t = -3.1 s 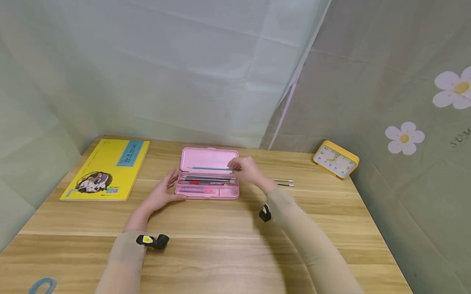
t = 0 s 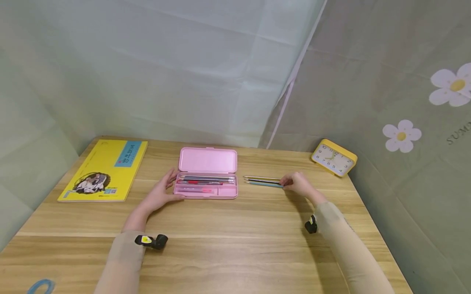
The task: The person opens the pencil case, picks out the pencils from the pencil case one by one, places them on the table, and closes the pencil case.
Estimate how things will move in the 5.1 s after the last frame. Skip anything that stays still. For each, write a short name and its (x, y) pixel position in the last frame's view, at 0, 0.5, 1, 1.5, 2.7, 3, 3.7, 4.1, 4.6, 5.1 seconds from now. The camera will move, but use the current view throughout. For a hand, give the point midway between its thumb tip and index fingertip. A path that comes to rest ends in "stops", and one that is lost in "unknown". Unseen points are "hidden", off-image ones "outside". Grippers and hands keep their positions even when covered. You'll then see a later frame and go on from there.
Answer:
right hand: (274, 187) (275, 187) (272, 181) (247, 166) (216, 175) (215, 180) (214, 182) (214, 182) (215, 179) (222, 174)

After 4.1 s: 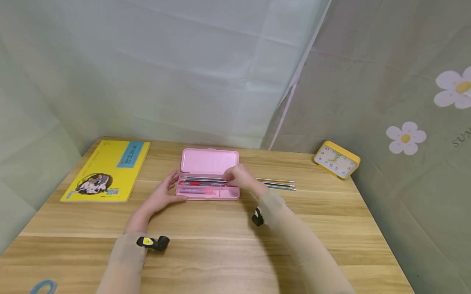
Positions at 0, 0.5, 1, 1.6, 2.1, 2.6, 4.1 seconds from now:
black striped pencil: (209, 180) (209, 179) (210, 176) (238, 168) (262, 173) (270, 185) (272, 189)
right hand: (216, 183) (217, 181) (223, 176) (249, 170) (270, 177) (281, 189) (281, 193)

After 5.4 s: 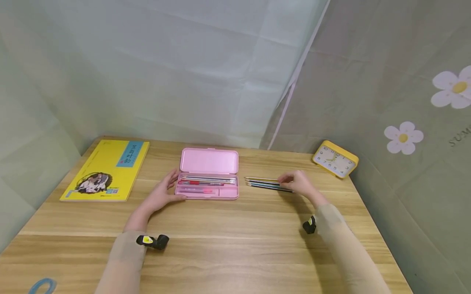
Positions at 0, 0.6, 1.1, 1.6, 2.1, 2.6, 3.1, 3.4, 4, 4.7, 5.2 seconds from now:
right hand: (272, 184) (248, 171) (230, 173) (221, 177) (218, 182) stops

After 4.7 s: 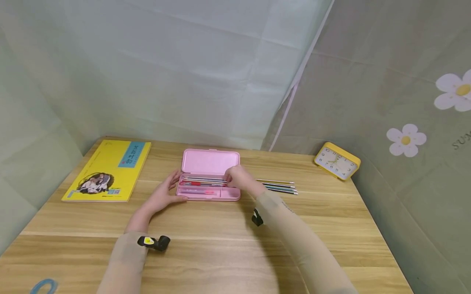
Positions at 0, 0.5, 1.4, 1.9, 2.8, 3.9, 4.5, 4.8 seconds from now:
pale yellow striped pencil: hidden hidden (209, 178) (209, 178) (211, 176) (264, 179) (271, 190) (272, 191)
right hand: (218, 183) (218, 182) (217, 182) (217, 181) (225, 176) (272, 182) (282, 192) (284, 194)

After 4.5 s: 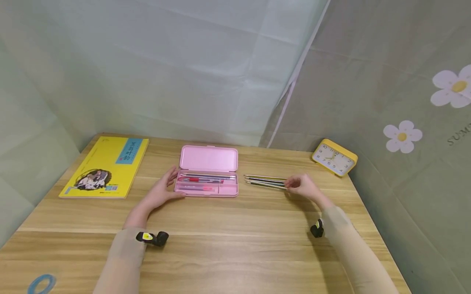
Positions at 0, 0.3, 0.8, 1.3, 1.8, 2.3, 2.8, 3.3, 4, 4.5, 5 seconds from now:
pale yellow striped pencil: (269, 185) (270, 187) (270, 188) (270, 188) (271, 188) (270, 187) (285, 191) stops
right hand: (280, 188) (281, 190) (279, 191) (279, 192) (279, 192) (279, 191) (272, 182) (253, 166) (228, 166) (220, 171) (217, 178)

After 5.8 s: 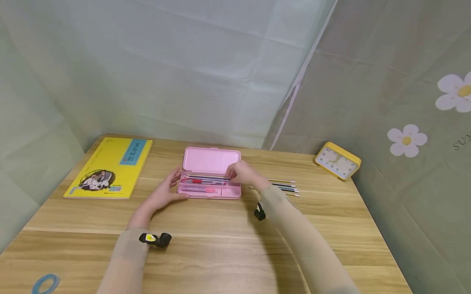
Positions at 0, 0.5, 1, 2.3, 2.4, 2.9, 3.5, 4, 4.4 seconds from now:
blue striped pencil: (210, 178) (211, 178) (211, 177) (211, 175) (212, 173) (230, 168) (263, 181) (272, 190) (273, 193)
right hand: (220, 181) (220, 181) (220, 182) (221, 177) (223, 174) (244, 170) (273, 185) (283, 194) (285, 195)

